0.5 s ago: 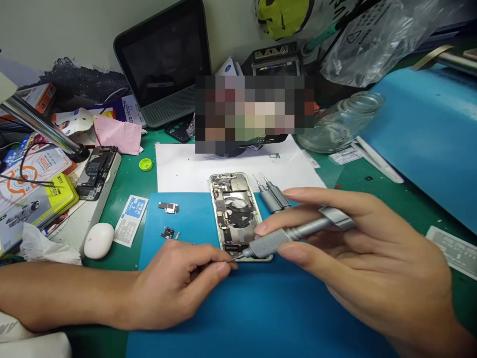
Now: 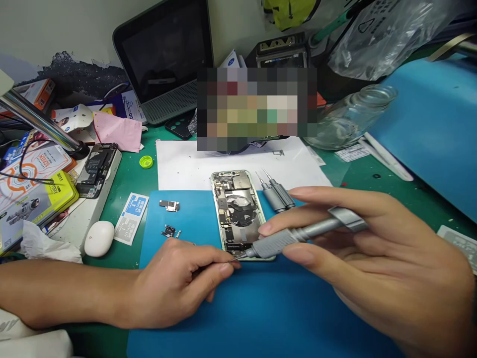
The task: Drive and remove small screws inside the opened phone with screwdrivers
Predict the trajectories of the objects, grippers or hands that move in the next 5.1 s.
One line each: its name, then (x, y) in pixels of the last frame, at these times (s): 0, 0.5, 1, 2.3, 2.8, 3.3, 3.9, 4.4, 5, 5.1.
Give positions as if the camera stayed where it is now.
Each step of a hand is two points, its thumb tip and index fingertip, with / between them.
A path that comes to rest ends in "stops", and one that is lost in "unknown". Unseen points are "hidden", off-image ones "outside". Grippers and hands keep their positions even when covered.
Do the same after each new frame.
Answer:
silver precision screwdriver: (304, 234) (307, 234) (306, 236) (305, 243) (302, 244) (300, 244) (280, 255) (265, 268) (267, 264) (268, 261)
left hand: (229, 266)/(241, 275) (229, 267)/(243, 275) (231, 270)/(242, 283) (232, 270)/(232, 300) (230, 276)/(245, 262) (242, 309)/(239, 280) (241, 319)/(247, 261) (242, 320)/(243, 272) stops
right hand: (279, 239)/(290, 196) (278, 237)/(289, 196) (278, 242)/(292, 200) (283, 250)/(303, 181) unknown

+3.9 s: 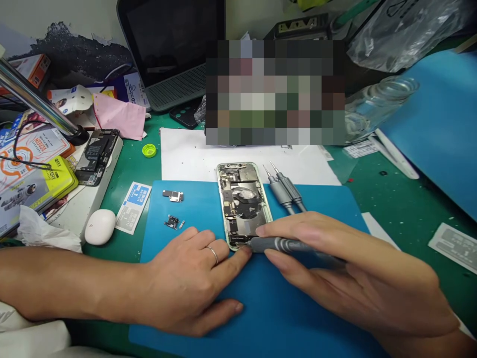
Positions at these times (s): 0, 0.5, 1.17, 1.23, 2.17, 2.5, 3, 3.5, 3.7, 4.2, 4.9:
silver precision screwdriver: (292, 246) (277, 258) (278, 254) (279, 252) hidden hidden hidden hidden hidden (344, 303) (376, 164)
left hand: (242, 307)/(251, 252) (244, 308)/(246, 263) stops
right hand: (268, 242)/(258, 245) (274, 259)/(238, 258) (278, 263)/(250, 250) (281, 267)/(249, 250) (274, 259)/(243, 247) (269, 262)/(243, 247) (269, 266)/(243, 251) (261, 261)/(238, 251) (280, 255)/(256, 249) (282, 282)/(257, 256) (366, 161)/(373, 181)

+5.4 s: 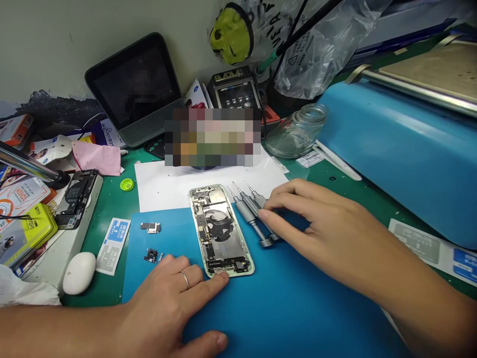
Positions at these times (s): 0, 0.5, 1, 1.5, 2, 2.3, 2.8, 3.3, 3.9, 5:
silver precision screwdriver: (267, 205) (260, 208) (262, 210) (262, 212) (263, 211) (263, 210) (259, 204) (264, 219) (254, 201) (250, 221)
dark gray precision screwdriver: (255, 210) (255, 210) (255, 210) (255, 210) (255, 210) (255, 210) (255, 210) (255, 210) (254, 221) (349, 241)
right hand: (261, 209)/(264, 219) (250, 216)/(249, 216) (259, 215)/(243, 203) (253, 214)/(238, 201) (255, 215)/(242, 202) (257, 214)/(242, 199) (260, 211)/(246, 200) (258, 224)/(240, 205) (261, 219)/(244, 212) (297, 233)/(268, 205)

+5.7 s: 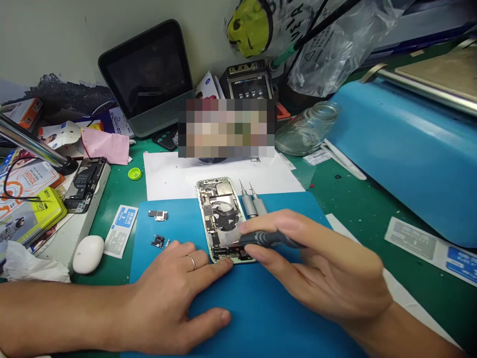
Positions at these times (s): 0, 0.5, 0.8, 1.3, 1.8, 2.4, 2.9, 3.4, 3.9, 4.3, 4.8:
dark gray precision screwdriver: (271, 239) (254, 245) (249, 245) (248, 242) (249, 241) (250, 241) (249, 242) (247, 243) (244, 251) (243, 252) (246, 245)
right hand: (249, 243)/(269, 222) (245, 248)/(255, 230) (240, 248)/(231, 249) (242, 246)/(246, 224) (245, 246)/(248, 225) (244, 245)/(251, 223) (246, 248)/(253, 227) (243, 247)/(245, 229) (245, 251)/(234, 250) (245, 251)/(235, 252) (247, 242)/(233, 240)

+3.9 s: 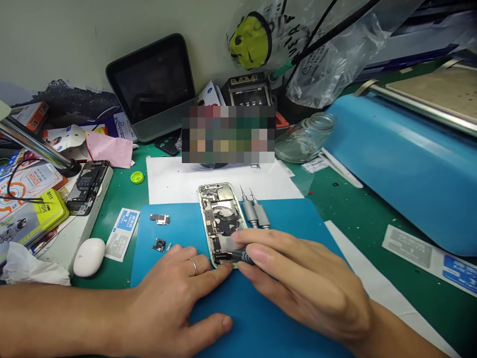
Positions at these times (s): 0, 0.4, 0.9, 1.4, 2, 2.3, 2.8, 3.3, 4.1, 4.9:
dark gray precision screwdriver: (247, 256) (247, 257) (251, 250) (245, 251) (246, 248) (250, 253) (248, 252) (268, 237) (265, 236) (295, 228)
left hand: (234, 325)/(238, 277) (235, 325)/(239, 273) (237, 322)/(239, 271) (238, 322)/(239, 271) (233, 324)/(239, 273) (232, 324)/(239, 275) (234, 326)/(238, 272) (238, 327)/(238, 272) (234, 321)/(241, 272) (224, 297)/(216, 227)
right hand: (248, 257)/(237, 255) (247, 256)/(238, 257) (250, 248)/(236, 245) (249, 250)/(230, 242) (246, 249)/(241, 247) (243, 247)/(242, 248) (242, 252)/(238, 246) (255, 245)/(268, 214) (255, 242)/(267, 210) (272, 230)/(309, 191)

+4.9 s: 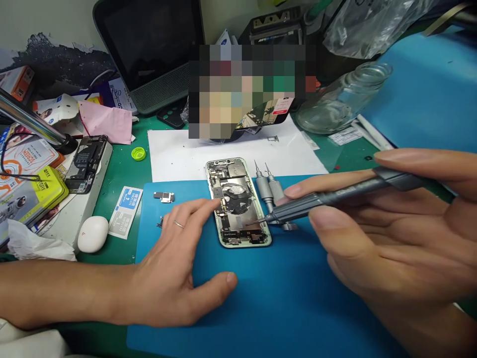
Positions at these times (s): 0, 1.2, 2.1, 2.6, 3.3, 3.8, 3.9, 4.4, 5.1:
dark gray precision screwdriver: (332, 198) hidden (248, 231) (243, 232) (232, 233) (234, 233) (235, 234) (240, 231) (239, 224)
left hand: (231, 273)/(225, 203) (253, 338)/(241, 312) (251, 330)/(242, 303) (253, 329)/(243, 305) (249, 331)/(241, 306) (249, 326)/(243, 303) stops

